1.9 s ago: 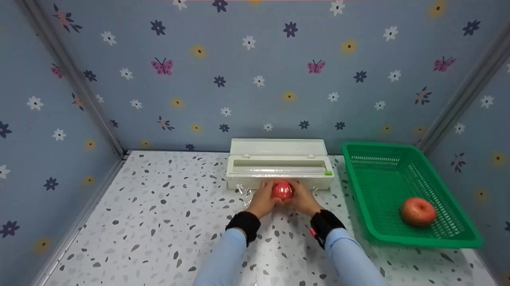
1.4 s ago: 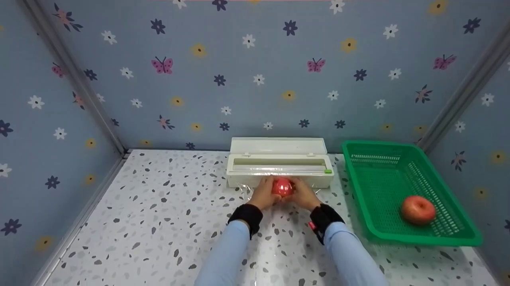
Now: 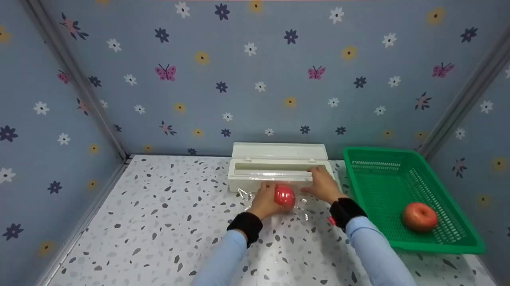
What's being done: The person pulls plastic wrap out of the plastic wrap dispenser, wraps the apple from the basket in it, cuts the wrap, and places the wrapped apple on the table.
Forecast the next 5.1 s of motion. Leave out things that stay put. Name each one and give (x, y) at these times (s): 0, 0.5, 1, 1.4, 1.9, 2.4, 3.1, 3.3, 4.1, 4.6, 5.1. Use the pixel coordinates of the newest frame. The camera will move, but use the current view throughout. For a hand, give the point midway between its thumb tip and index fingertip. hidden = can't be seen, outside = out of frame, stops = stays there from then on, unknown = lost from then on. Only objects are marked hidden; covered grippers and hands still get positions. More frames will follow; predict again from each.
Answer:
red apple: (284, 196) (290, 196) (295, 183) stops
clear plastic wrap sheet: (279, 197) (271, 199) (266, 198) stops
left hand: (279, 192) (285, 188) (300, 188) (318, 177) (323, 178) (323, 177) (309, 177) (309, 176) (308, 175) (308, 174) (303, 174)
right hand: (298, 177) (314, 176) (314, 176) (316, 176) (320, 175) (320, 174) (315, 176) stops

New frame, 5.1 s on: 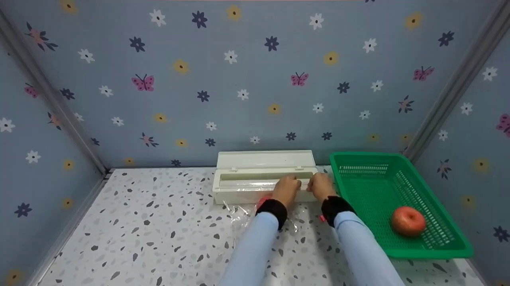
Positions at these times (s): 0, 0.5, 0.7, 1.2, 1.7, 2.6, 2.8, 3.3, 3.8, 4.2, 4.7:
left hand: (290, 183) (278, 184) (277, 184) (272, 185) (270, 185) unknown

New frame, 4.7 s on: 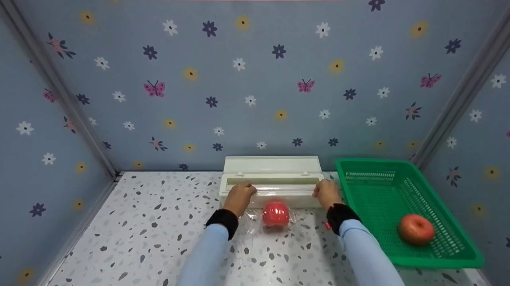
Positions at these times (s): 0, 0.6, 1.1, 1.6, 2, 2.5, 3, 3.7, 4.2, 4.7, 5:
red apple: (276, 214) (276, 214) (276, 214) (276, 214) (276, 214) (276, 214) (276, 214) (276, 214) (261, 247) (264, 251) (263, 260)
clear plastic wrap sheet: (272, 214) (272, 214) (272, 214) (272, 214) (272, 214) (272, 214) (272, 214) (272, 214) (257, 228) (263, 228) (263, 236)
left hand: (249, 189) (244, 189) (241, 189) (239, 189) (228, 189) (220, 189) (221, 189) (220, 188) (247, 214) (273, 228) (273, 233)
right hand: (309, 190) (309, 189) (309, 190) (309, 190) (310, 190) (309, 190) (308, 190) (308, 184) (280, 220) (275, 230) (275, 233)

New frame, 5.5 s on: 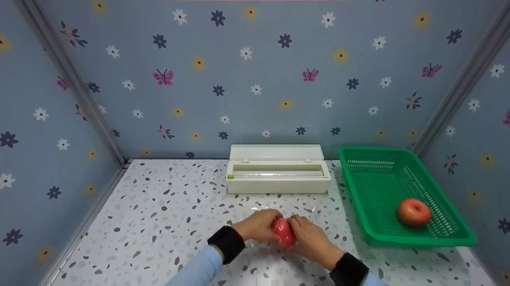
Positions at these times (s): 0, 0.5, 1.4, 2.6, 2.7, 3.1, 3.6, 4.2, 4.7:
red apple: (284, 232) (283, 234) (287, 231) (278, 214) (279, 213) (277, 215) (279, 215) (286, 221) (294, 219)
clear plastic wrap sheet: (282, 225) (282, 230) (283, 227) (277, 216) (278, 217) (277, 217) (268, 218) (266, 216) (274, 214)
left hand: (276, 226) (276, 227) (277, 228) (270, 215) (270, 214) (269, 214) (242, 216) (238, 201) (239, 208)
right hand: (279, 231) (278, 233) (279, 226) (274, 211) (275, 210) (272, 214) (273, 211) (276, 216) (285, 213)

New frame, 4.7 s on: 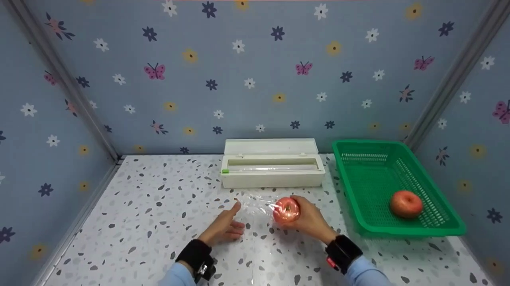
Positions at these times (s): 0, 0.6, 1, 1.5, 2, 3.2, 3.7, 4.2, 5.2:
red apple: (286, 211) (283, 215) (286, 212) (281, 215) (283, 214) (286, 209) (279, 211) (278, 217) (274, 217)
clear plastic wrap sheet: (269, 208) (265, 213) (267, 209) (264, 212) (265, 212) (275, 209) (277, 211) (278, 217) (276, 217)
left hand: (233, 202) (236, 200) (237, 193) (239, 192) (237, 193) (250, 201) (260, 200) (263, 205) (265, 208)
right hand: (279, 207) (277, 210) (279, 209) (274, 211) (276, 210) (279, 204) (272, 208) (271, 214) (277, 205)

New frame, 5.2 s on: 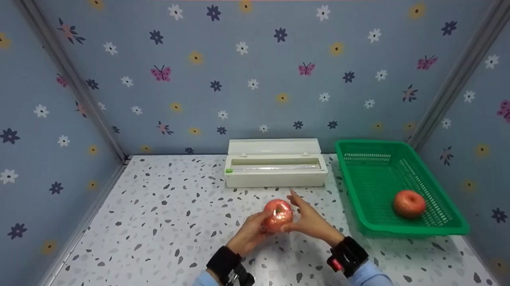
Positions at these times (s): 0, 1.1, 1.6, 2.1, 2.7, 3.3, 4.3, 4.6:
red apple: (277, 215) (264, 215) (266, 218) (262, 217) (265, 221) (254, 215) (268, 222) (270, 223)
left hand: (268, 206) (254, 208) (255, 210) (250, 210) (254, 214) (245, 208) (258, 214) (259, 215)
right hand: (280, 204) (299, 202) (292, 206) (301, 201) (294, 204) (302, 204) (301, 200) (298, 205)

